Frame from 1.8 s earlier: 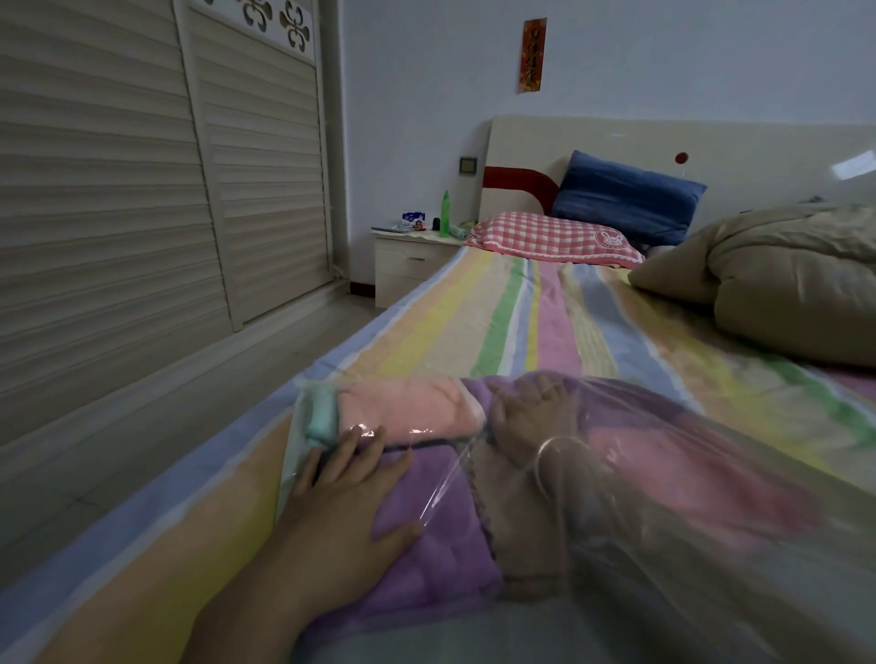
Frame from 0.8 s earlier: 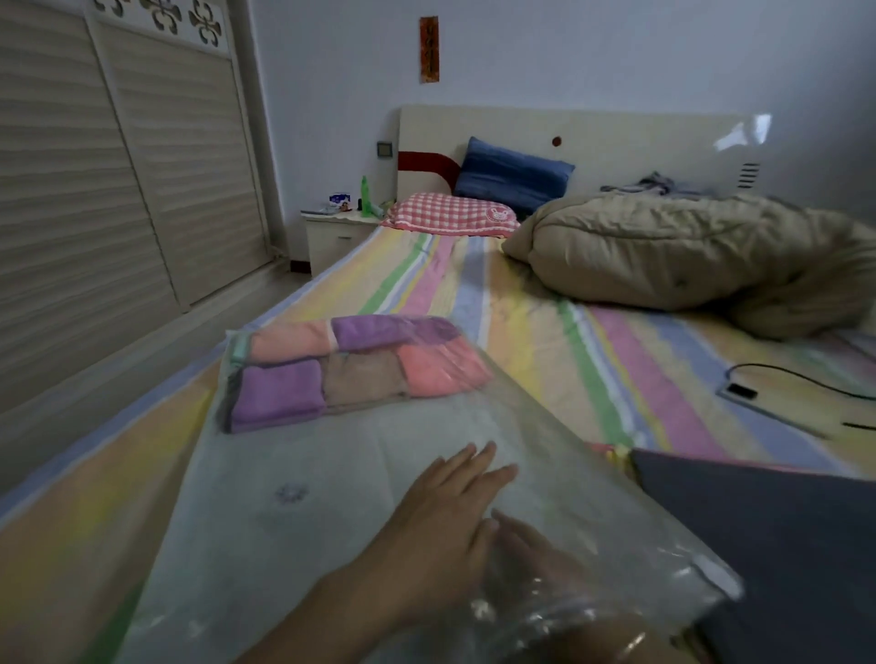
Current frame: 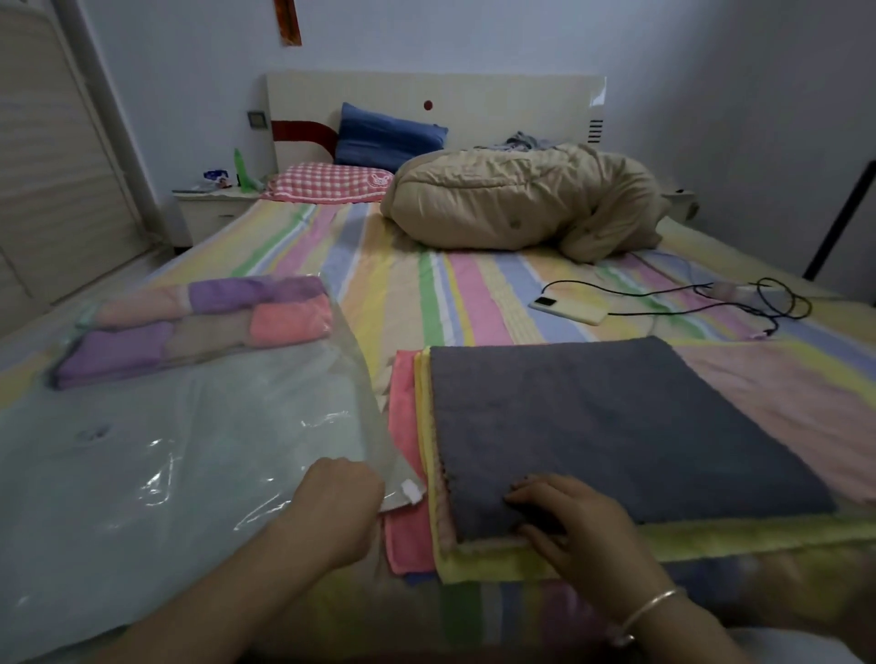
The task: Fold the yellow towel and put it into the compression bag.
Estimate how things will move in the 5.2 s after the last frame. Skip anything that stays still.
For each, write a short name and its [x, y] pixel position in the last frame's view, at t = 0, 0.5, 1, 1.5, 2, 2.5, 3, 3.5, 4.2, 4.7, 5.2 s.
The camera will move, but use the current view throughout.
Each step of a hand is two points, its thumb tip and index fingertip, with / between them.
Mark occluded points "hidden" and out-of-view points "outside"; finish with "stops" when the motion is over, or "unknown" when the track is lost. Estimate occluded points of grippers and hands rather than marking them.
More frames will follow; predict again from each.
yellow and gray towel: [595, 431] [592, 421] [579, 409] [526, 427] [545, 422] [535, 435] [518, 434] [511, 435] [507, 442] [492, 418] [515, 420]
clear plastic compression bag: [192, 445] [209, 435] stops
left hand: [373, 507]/[368, 500] [473, 478]/[478, 471] [466, 474]/[471, 473] [458, 453]/[475, 480] [459, 409]/[449, 405] [485, 362]/[478, 357] [444, 375]/[444, 348] [447, 375]/[431, 345] [518, 443]/[515, 403] [550, 496]/[557, 450] [456, 418]/[461, 416]
right hand: [516, 528]/[505, 502] [533, 488]/[533, 475] [703, 461]/[709, 441] [599, 458]/[607, 423] [514, 537]/[503, 499] [506, 529]/[488, 487] [502, 529]/[470, 501] [516, 537]/[480, 540] [616, 482]/[594, 426] [611, 453]/[590, 436] [634, 412]/[610, 413]

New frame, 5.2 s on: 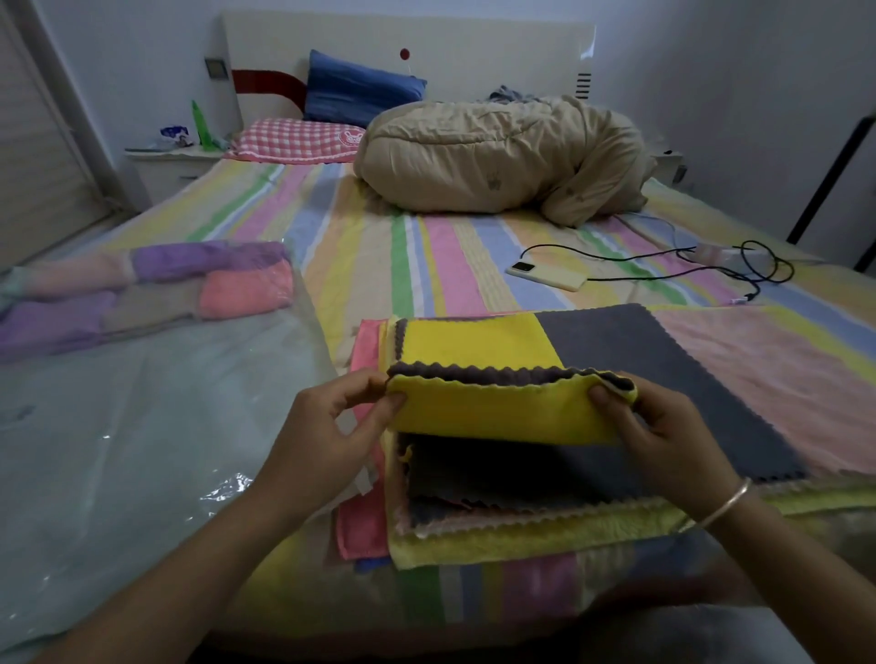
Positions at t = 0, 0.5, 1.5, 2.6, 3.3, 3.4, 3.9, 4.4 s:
yellow and gray towel: [493, 390] [498, 390] [514, 382] [436, 381] [492, 406] [488, 410] [340, 403] [169, 486]
left hand: [406, 394]/[414, 391] [425, 342]/[421, 364] [529, 415]/[513, 362] [430, 368]/[412, 355] [518, 436]/[492, 366] [513, 436]/[490, 365] [249, 546]/[263, 433] [62, 562]/[122, 489]
right hand: [603, 383]/[578, 385] [566, 349]/[565, 375] [552, 392]/[571, 418] [485, 368]/[497, 359] [511, 413]/[480, 382] [496, 412]/[470, 382] [388, 397]/[376, 344] [290, 466]/[256, 402]

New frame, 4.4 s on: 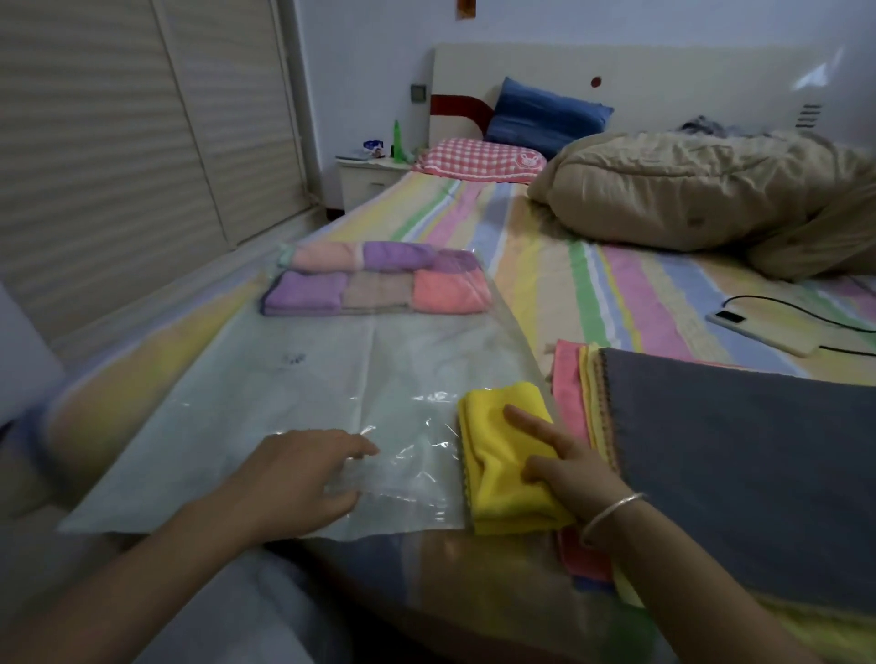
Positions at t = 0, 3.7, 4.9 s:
yellow and gray towel: [506, 457] [309, 288] [309, 288]
yellow and gray towel: [753, 472] [753, 472] outside
clear plastic compression bag: [359, 383] [386, 381] [379, 386]
left hand: [364, 487]/[387, 441] [654, 461]/[646, 418] [690, 492]/[690, 493]
right hand: [520, 464]/[499, 398] [687, 531]/[639, 498] outside

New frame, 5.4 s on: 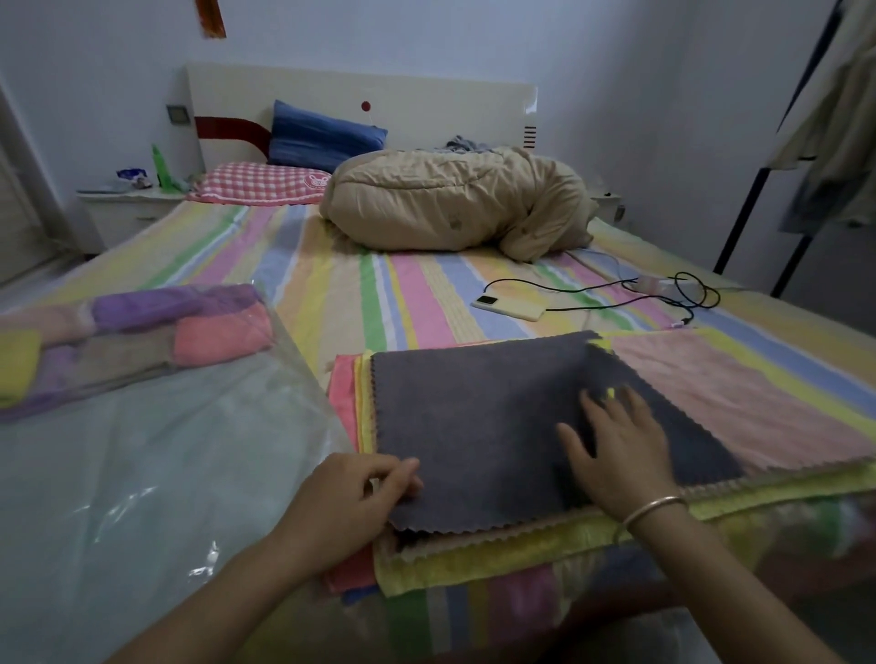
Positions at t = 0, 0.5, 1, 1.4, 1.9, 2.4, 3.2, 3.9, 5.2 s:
yellow and gray towel: [520, 424] [456, 419] [446, 439] [465, 435] [458, 424] [456, 440] [469, 421] [461, 405] [480, 440]
left hand: [419, 456]/[423, 490] [384, 414]/[380, 419] [397, 386]/[392, 380] [390, 382]/[396, 368] [401, 387]/[406, 361] [423, 383]/[419, 352] [547, 510]/[523, 464] [420, 501]/[427, 476] [414, 387]/[406, 354]
right hand: [560, 418]/[584, 393] [451, 554]/[440, 526] [452, 426]/[446, 433] [443, 343]/[443, 327] [458, 348]/[475, 343] [443, 400]/[427, 373] [559, 481]/[534, 444] [549, 414]/[547, 434] [525, 384]/[536, 373]

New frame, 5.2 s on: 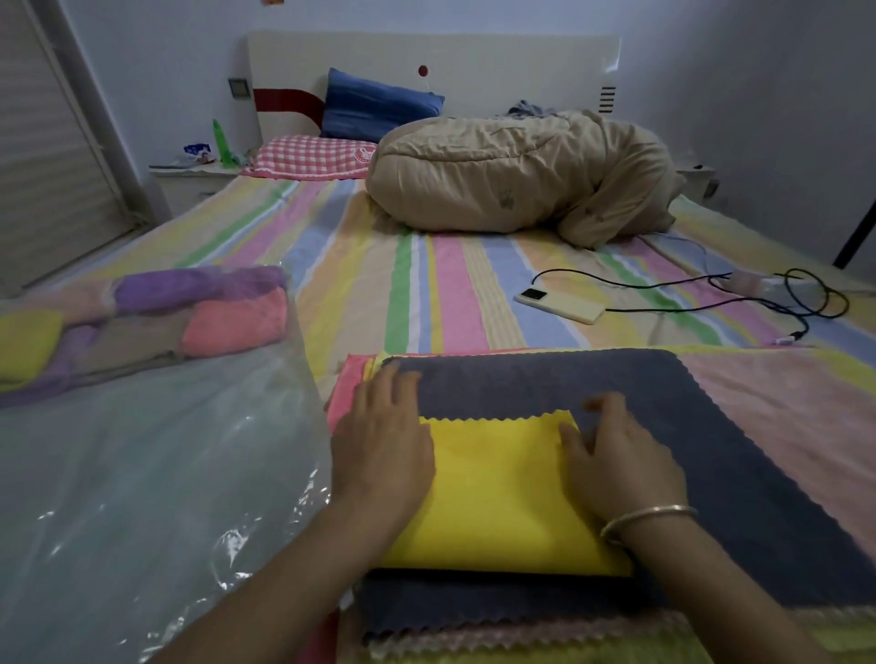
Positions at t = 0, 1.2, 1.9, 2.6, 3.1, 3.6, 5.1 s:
yellow and gray towel: [495, 493] [442, 487] [428, 498] [460, 509] [431, 513] [10, 611] [89, 331]
clear plastic compression bag: [137, 452] [137, 452] [137, 452] [137, 452] [137, 452] [102, 461] [169, 450]
left hand: [418, 412]/[414, 369] [402, 398]/[425, 383] [423, 439]/[438, 404] [353, 513]/[362, 448] outside/[254, 536] outside outside
right hand: [565, 418]/[582, 403] [429, 453]/[461, 414] [422, 506]/[391, 495] [466, 493]/[474, 402] [442, 507]/[400, 468] [82, 639]/outside [89, 330]/[95, 322]

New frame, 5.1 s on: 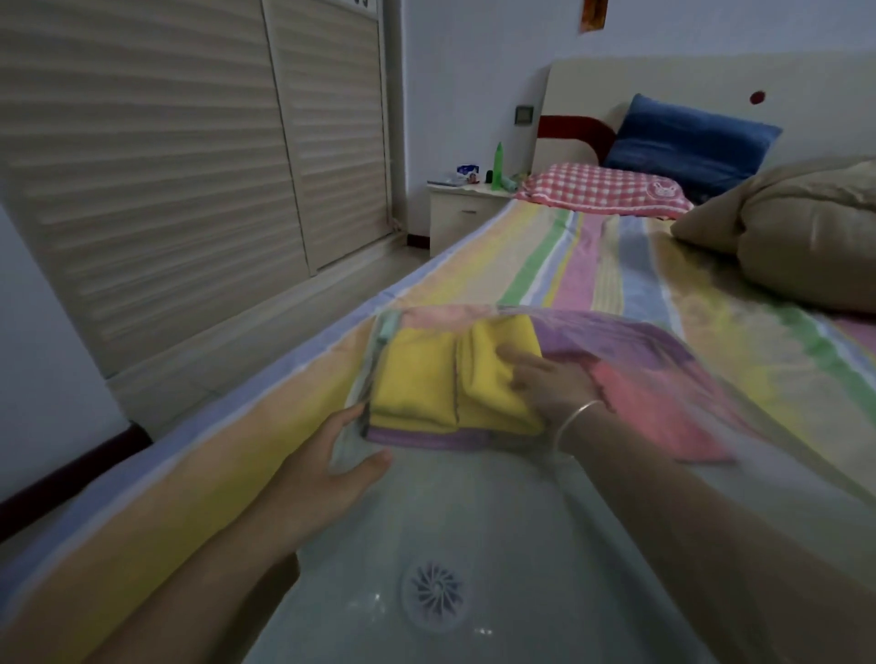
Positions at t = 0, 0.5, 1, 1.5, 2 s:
yellow and gray towel: [498, 375] [498, 376] [499, 377] [509, 392] [509, 392]
clear plastic compression bag: [513, 534] [508, 546] [512, 545] [575, 605] [575, 605]
left hand: [394, 442]/[375, 399] [389, 459]/[376, 408] [425, 484]/[385, 399] outside unknown

